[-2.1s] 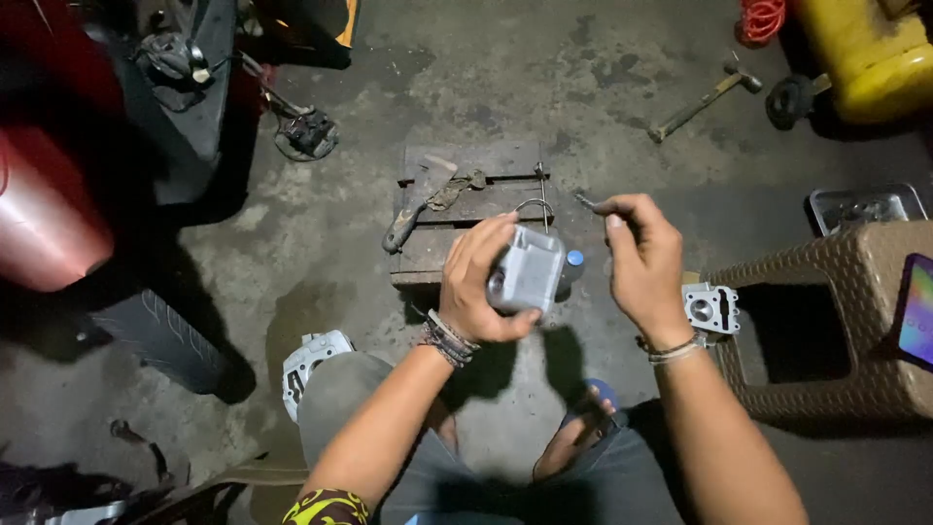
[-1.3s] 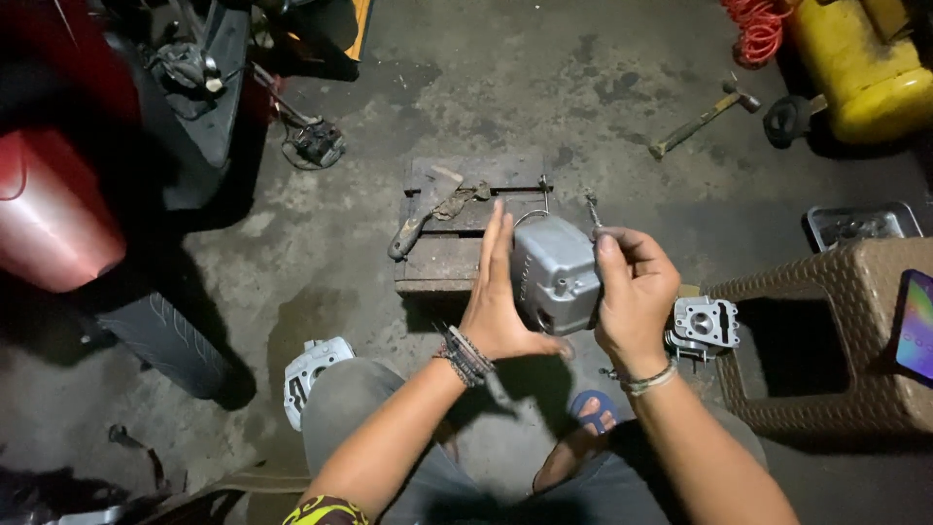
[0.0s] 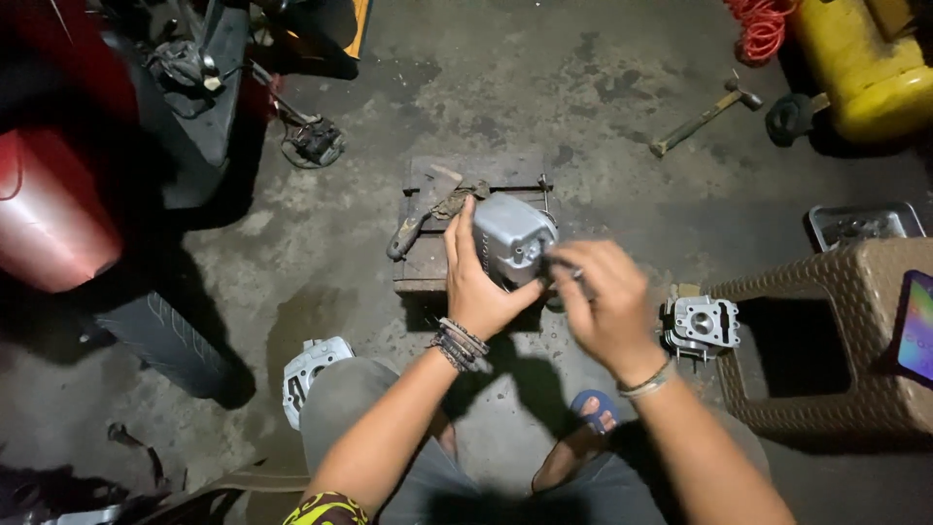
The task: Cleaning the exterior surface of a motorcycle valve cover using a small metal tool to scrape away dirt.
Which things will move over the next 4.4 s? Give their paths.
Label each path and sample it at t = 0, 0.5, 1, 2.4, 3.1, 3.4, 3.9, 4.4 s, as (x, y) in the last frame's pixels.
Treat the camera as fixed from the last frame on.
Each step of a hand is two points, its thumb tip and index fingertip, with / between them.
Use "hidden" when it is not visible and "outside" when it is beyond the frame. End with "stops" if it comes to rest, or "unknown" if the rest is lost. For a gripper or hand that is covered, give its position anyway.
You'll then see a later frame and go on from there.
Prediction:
silver valve cover: (513, 239) (514, 240) (511, 238) (433, 211) (444, 212) stops
short metal scraping tool: (566, 267) (578, 259) (561, 298) (494, 274) stops
left hand: (545, 283)/(470, 195) (544, 285)/(472, 196) (546, 289)/(462, 201) (479, 233)/(379, 190) (492, 243)/(393, 191) stops
right hand: (555, 263)/(549, 252) (578, 257)/(573, 255) (552, 291)/(540, 293) (565, 241)/(581, 242) (568, 232)/(577, 237) (569, 232)/(580, 234) (579, 227)/(591, 227) (576, 208)/(589, 209)

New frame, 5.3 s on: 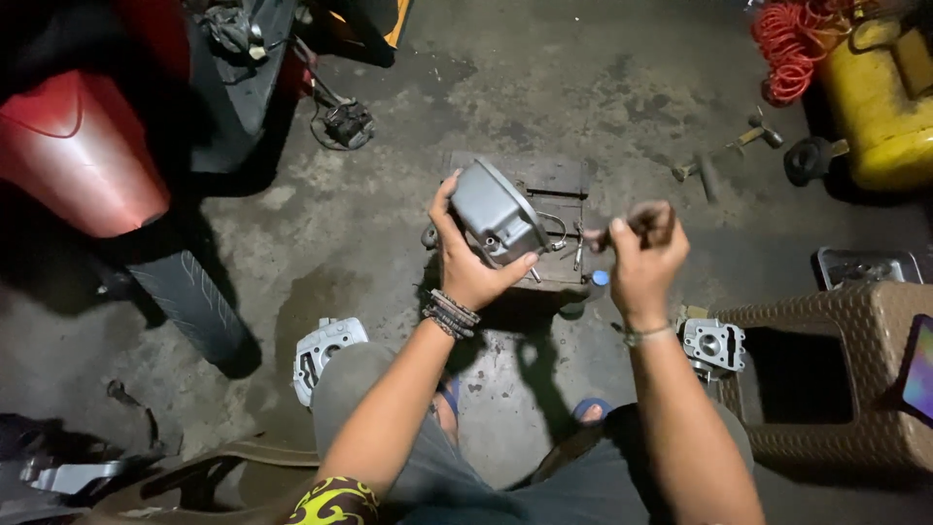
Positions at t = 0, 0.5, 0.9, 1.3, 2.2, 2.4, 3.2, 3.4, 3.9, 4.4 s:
silver valve cover: (496, 213) (504, 212) (515, 219) (512, 219) (502, 212) (494, 210) (496, 213) (502, 218) (503, 215) (492, 213)
long T-handle metal tool: (663, 201) (647, 323) (634, 323) (625, 319) (597, 293) (593, 287) (588, 330) (589, 341) (564, 326) (603, 311)
left hand: (540, 260)/(454, 183) (543, 255)/(467, 183) (546, 264)/(486, 194) (544, 262)/(478, 188) (542, 256)/(463, 189) (534, 243)/(453, 187) (542, 250)/(450, 192) (546, 255)/(458, 197) (546, 254)/(461, 189) (540, 251)/(451, 187)
right hand: (617, 214)/(631, 223) (601, 297)/(592, 291) (581, 283)/(571, 292) (584, 283)/(571, 289) (566, 263)/(551, 266) (556, 266)/(546, 261) (554, 291)/(545, 294) (552, 291)/(542, 297) (534, 293)/(527, 287) (574, 285)/(566, 280)

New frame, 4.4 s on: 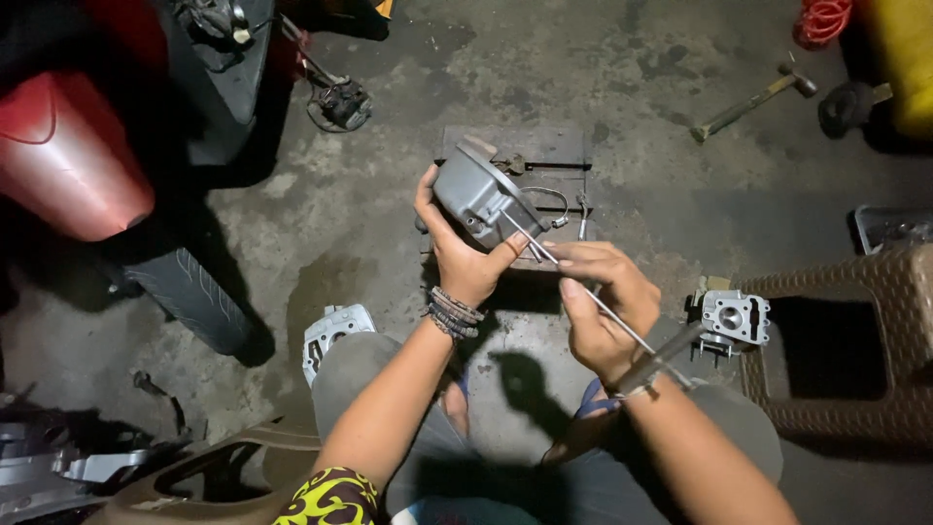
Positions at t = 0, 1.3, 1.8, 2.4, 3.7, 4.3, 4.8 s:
silver valve cover: (483, 197) (518, 212) (495, 194) (486, 200) (516, 211) (517, 212) (517, 218)
long T-handle metal tool: (599, 302) (586, 296) (623, 303) (605, 328) (593, 321) (605, 312) (593, 312)
left hand: (536, 235)/(438, 171) (551, 266)/(480, 176) (539, 244)/(452, 168) (542, 243)/(444, 183) (550, 259)/(481, 169) (544, 258)/(486, 164) (542, 258)/(488, 163)
right hand: (568, 275)/(560, 269) (559, 268)/(558, 263) (586, 271)/(580, 268) (558, 291)/(547, 298) (557, 274)/(547, 286) (568, 268)/(559, 280) (558, 264)/(551, 271)

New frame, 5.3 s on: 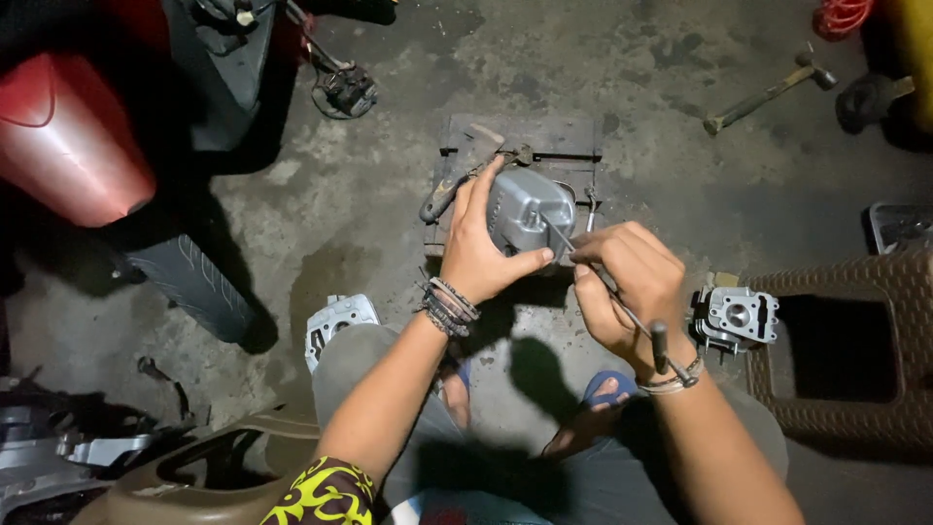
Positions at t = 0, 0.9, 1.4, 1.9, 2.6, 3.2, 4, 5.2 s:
silver valve cover: (529, 213) (533, 240) (529, 235) (523, 214) (522, 204) (529, 208) (543, 220) (536, 223)
long T-handle metal tool: (617, 299) (646, 294) (642, 289) (636, 298) (646, 292) (553, 317) (617, 268) (601, 272)
left hand: (553, 255)/(503, 154) (542, 282)/(525, 164) (537, 279)/(523, 164) (540, 267)/(513, 153) (542, 253)/(504, 147) (541, 253)/(549, 177) (546, 264)/(551, 173) (544, 264)/(545, 177)
right hand: (582, 255)/(573, 261) (603, 261)/(593, 277) (598, 261)/(585, 270) (594, 257)/(578, 273) (606, 254)/(594, 273) (548, 278)/(557, 276) (583, 244)/(579, 246) (581, 251)/(577, 253)

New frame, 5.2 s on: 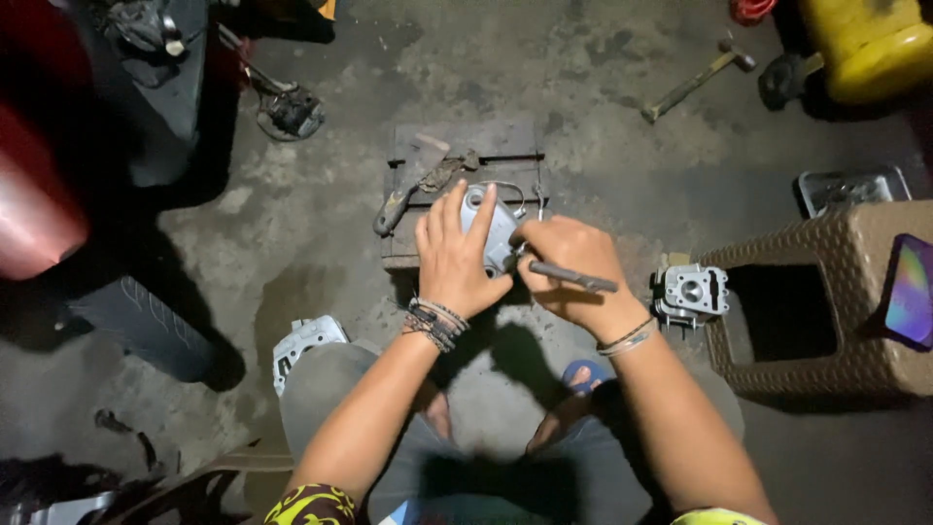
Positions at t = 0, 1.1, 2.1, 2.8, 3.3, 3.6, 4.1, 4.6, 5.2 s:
silver valve cover: (491, 230) (483, 211) (479, 212) (483, 217) (486, 226) (485, 226) (459, 216) (466, 214) (470, 211)
long T-handle metal tool: (555, 271) (581, 282) (562, 304) (582, 291) (601, 300) (573, 301) (578, 284) (557, 298) (574, 291)
left hand: (504, 270)/(493, 186) (512, 250)/(443, 164) (505, 250)/(445, 170) (512, 259)/(454, 170) (507, 259)/(451, 175) (506, 258)/(449, 177) (489, 248)/(423, 171) (489, 239)/(426, 168) (498, 251)/(444, 165)
right hand: (534, 253)/(531, 255) (538, 240)/(518, 242) (529, 234)/(522, 233) (540, 247)/(517, 260) (556, 239)/(530, 253) (535, 254)/(514, 266) (552, 234)/(526, 225) (525, 254)/(498, 248) (535, 252)/(507, 248)

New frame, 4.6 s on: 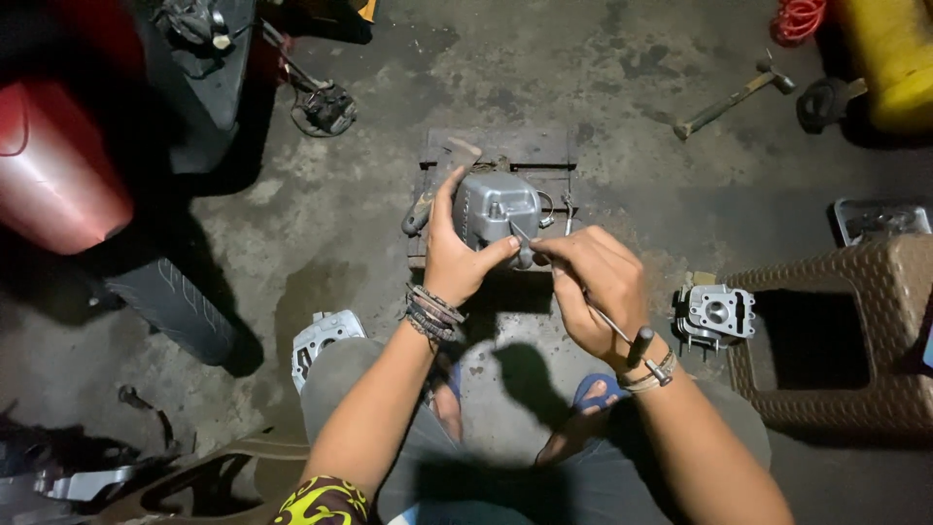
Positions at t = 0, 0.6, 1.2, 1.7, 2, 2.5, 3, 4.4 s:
silver valve cover: (499, 214) (503, 212) (507, 220) (506, 220) (506, 218) (509, 228) (517, 229) (521, 234)
left hand: (520, 241)/(462, 166) (528, 254)/(481, 164) (530, 247)/(476, 174) (529, 244)/(472, 174) (523, 249)/(472, 174) (532, 255)/(483, 179) (535, 258)/(489, 177) (531, 258)/(491, 185)
right hand: (560, 258)/(533, 251) (569, 257)/(540, 250) (564, 249)/(545, 231) (551, 246)/(537, 224) (544, 254)/(524, 242) (560, 240)/(542, 227) (542, 260)/(531, 258) (552, 258)/(539, 262)

